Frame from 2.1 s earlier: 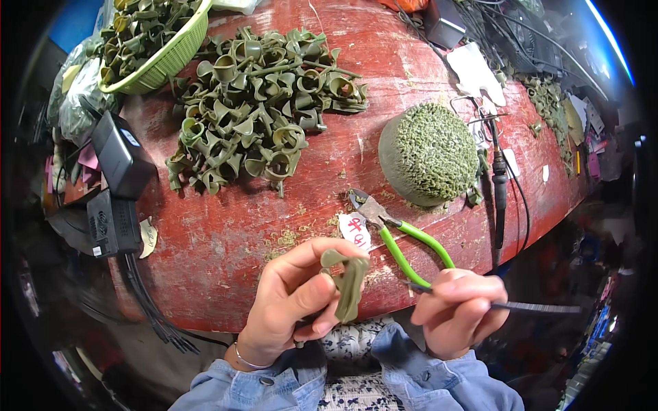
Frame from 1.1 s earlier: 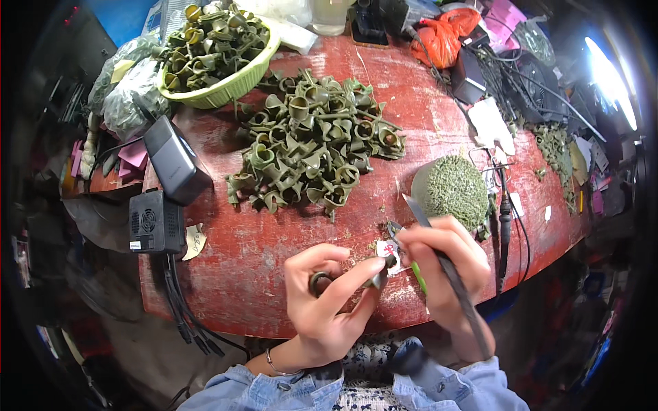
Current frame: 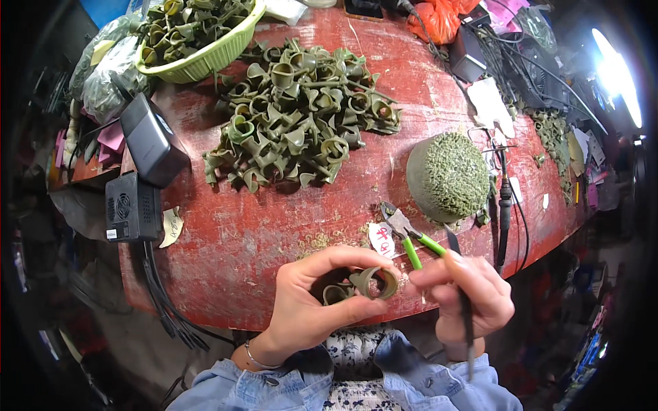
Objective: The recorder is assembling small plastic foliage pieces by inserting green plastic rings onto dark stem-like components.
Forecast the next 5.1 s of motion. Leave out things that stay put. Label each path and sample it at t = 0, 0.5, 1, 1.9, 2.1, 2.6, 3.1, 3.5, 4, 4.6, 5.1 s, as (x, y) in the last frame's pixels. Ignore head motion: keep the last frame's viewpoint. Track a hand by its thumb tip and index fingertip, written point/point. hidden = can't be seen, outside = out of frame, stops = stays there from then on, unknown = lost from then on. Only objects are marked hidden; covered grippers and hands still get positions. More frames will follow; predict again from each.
thin black metal scraping blade: (465, 300) (469, 321) (469, 323) (480, 293) (478, 308) (486, 287) (496, 283) (473, 312) (468, 314) stops
olive green plastic ring piece: (334, 294) (337, 296) (338, 293) (338, 296) (338, 296) (343, 302) (346, 300) (345, 301) (343, 304) (346, 304) (351, 306)
olive green plastic ring piece: (376, 283) (377, 286) (377, 283) (379, 285) (379, 288) (382, 296) (386, 291) (391, 295) (389, 297) (393, 298) (395, 301)
left hand: (384, 308)/(384, 262) (397, 312)/(370, 268) (394, 308)/(372, 266) (385, 306)/(383, 271) (386, 308)/(387, 273) (391, 315)/(389, 283) (400, 312)/(394, 277) (393, 314)/(400, 268) (392, 320)/(405, 274) (396, 320)/(403, 275) (403, 325)/(402, 277)
right hand: (429, 295)/(434, 266) (417, 331)/(415, 301) (408, 338)/(417, 303) (444, 304)/(427, 284) (444, 318)/(422, 297) (450, 299)/(426, 290) (467, 288)/(443, 275) (418, 333)/(419, 305) (403, 324)/(411, 293) (401, 325)/(418, 293) (414, 315)/(418, 290)

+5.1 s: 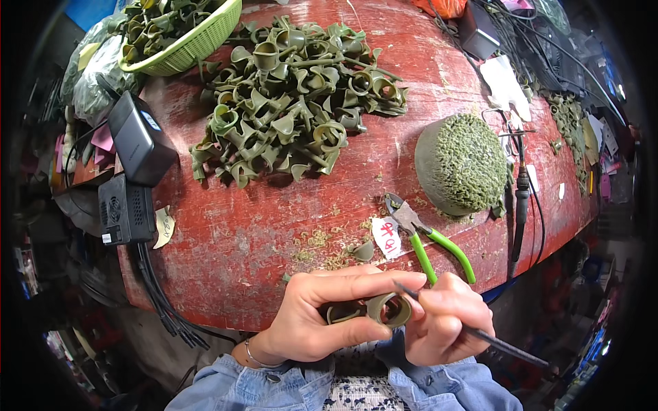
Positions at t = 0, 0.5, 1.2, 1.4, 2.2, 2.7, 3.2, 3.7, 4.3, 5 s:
thin black metal scraping blade: (471, 330) (460, 328) (465, 329) (462, 341) (481, 332) (496, 318) (491, 326) (467, 319) (446, 332) (448, 328)
olive green plastic ring piece: (342, 312) (339, 313) (341, 315) (340, 317) (340, 312) (348, 314) (348, 313) (332, 300) (343, 319) (333, 312)
olive green plastic ring piece: (390, 309) (387, 307) (390, 310) (389, 311) (388, 306) (395, 309) (394, 306) (379, 292) (394, 301) (396, 301)
left hand: (398, 336)/(400, 279) (396, 334)/(396, 286) (397, 332)/(399, 280) (396, 330)/(399, 277) (402, 328)/(392, 241) (400, 329)/(395, 249) (397, 329)/(403, 256) (388, 305)/(392, 269) (372, 285)/(384, 269) (388, 309)/(398, 260)
right hand: (410, 325)/(415, 298) (410, 319)/(409, 292) (416, 314)/(417, 290) (417, 327)/(418, 302) (408, 342)/(415, 311) (434, 309)/(428, 287) (437, 342)/(419, 312) (438, 301)/(438, 279) (389, 322)/(415, 304) (408, 299)/(423, 278)

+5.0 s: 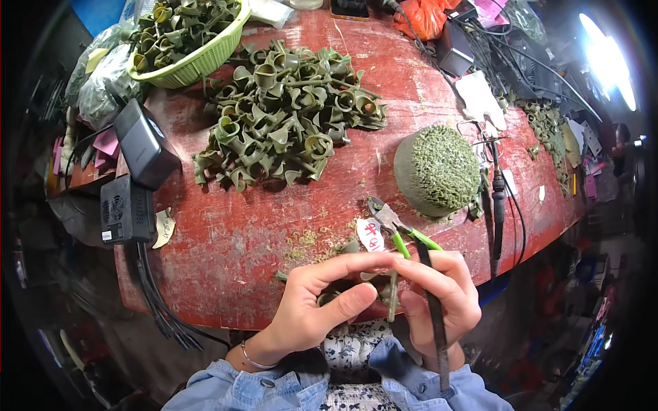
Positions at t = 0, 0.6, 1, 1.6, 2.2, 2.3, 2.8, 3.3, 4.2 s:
thin black metal scraping blade: (436, 311) (416, 324) (465, 315) (453, 333) (462, 327) (462, 322) (453, 332) (461, 327) (457, 340)
olive green plastic ring piece: (385, 288) (371, 277) (360, 279) (360, 279) (366, 275) (364, 274) (367, 279) stops
left hand: (378, 293)/(385, 253) (384, 305)/(369, 245) (378, 300)/(362, 252) (378, 302)/(363, 255) (387, 298)/(361, 254) (383, 296)/(364, 250) (393, 304)/(363, 251) (382, 308)/(370, 251) (381, 298)/(366, 258)
right hand: (396, 287)/(408, 265) (380, 297)/(400, 274) (394, 313)/(403, 286) (386, 323)/(395, 291) (405, 313)/(435, 290) (409, 315)/(434, 288) (393, 318)/(402, 290) (403, 320)/(413, 284) (389, 339)/(403, 311)

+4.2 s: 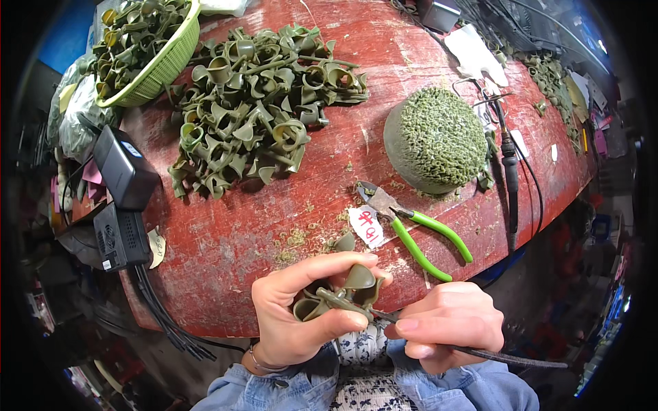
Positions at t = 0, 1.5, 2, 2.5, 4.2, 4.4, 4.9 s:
thin black metal scraping blade: (466, 349) (445, 332) (440, 310) (503, 334) outside outside outside
olive green plastic ring piece: (308, 307) (315, 322) (304, 325) (301, 335) outside outside outside
olive green plastic ring piece: (356, 289) (364, 296) (361, 291) (362, 320) (366, 400) (366, 408) (362, 383)
left hand: (372, 312)/(358, 256) (378, 317)/(349, 267) (375, 320)/(344, 273) (366, 338)/(341, 291) (332, 403)/(364, 360) (329, 410)/(369, 372) (322, 375)/(355, 367)
right hand: (390, 349)/(401, 321) (401, 305)/(397, 290) (384, 299)/(387, 285) (443, 330)/(425, 300) outside outside outside

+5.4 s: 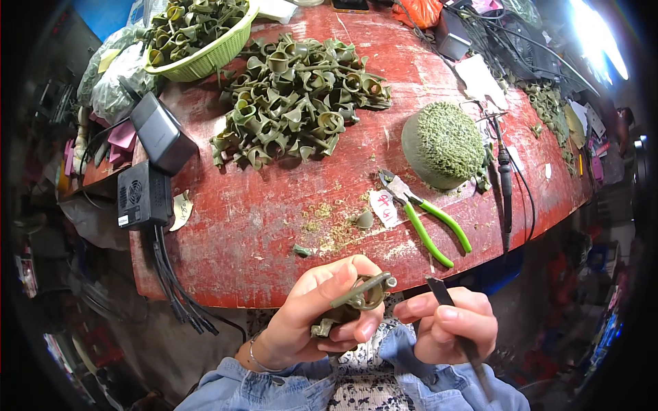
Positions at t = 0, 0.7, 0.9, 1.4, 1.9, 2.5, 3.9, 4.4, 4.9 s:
thin black metal scraping blade: (461, 334) (453, 337) (453, 346) (444, 335) (451, 327) (481, 243) (477, 259) (475, 276) (484, 290)
olive green plastic ring piece: (322, 327) (314, 322) (316, 328) (307, 317) (311, 315) (309, 294) (321, 295) (323, 294) (324, 284)
olive green plastic ring piece: (365, 291) (357, 292) (364, 298) (348, 290) (348, 287) (365, 283) (374, 279) (372, 277) (371, 266)
left hand: (338, 265)/(380, 287) (330, 257)/(364, 285) (335, 273)/(354, 284) (325, 257)/(357, 279) (333, 255)/(384, 276) (360, 282)/(367, 250) (385, 306)/(380, 245) (385, 295)/(369, 250) (370, 278)/(373, 244)
right hand: (413, 337)/(433, 311) (397, 343)/(411, 315) (381, 338)/(385, 308) (400, 343)/(402, 311) (419, 338)/(418, 303) (453, 245)/(427, 236) (435, 286)/(414, 269) (430, 285)/(415, 267) (430, 278)/(421, 257)

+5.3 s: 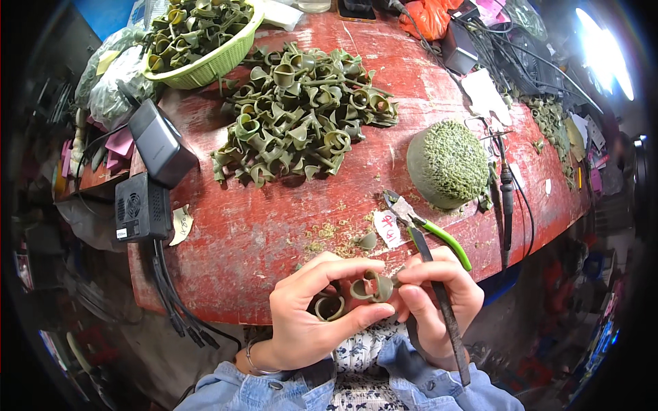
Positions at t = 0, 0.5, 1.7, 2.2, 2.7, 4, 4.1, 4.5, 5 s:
thin black metal scraping blade: (444, 300) (432, 299) (426, 290) (423, 297) (426, 299) (443, 340) (436, 340) (433, 333) (437, 339)
olive green plastic ring piece: (328, 306) (319, 301) (278, 277) (305, 291) (309, 293) (298, 282) (298, 280) (298, 283) (306, 289)
olive green plastic ring piece: (373, 287) (368, 280) (284, 254) (322, 274) (333, 275) (311, 266) (311, 264) (311, 268) (321, 273)
olive green plastic ring piece: (336, 142) (336, 142) (349, 256) (358, 270) (369, 270) (351, 269) (352, 268) (351, 275) (359, 282)
left hand: (387, 312)/(371, 266) (372, 294)/(369, 254) (313, 261)/(313, 229) (359, 296)/(356, 245) (366, 306)/(359, 243) (340, 273)/(336, 257) (339, 274)/(336, 258) (340, 281)/(339, 261) (342, 285)/(347, 272)
right hand: (399, 290)/(404, 266) (389, 283)/(388, 261) (360, 280)/(375, 255) (370, 291)/(383, 273) (385, 282)/(384, 272) (391, 340)/(399, 299) (384, 340)/(388, 301) (391, 329)/(397, 295) (387, 320)/(389, 288)

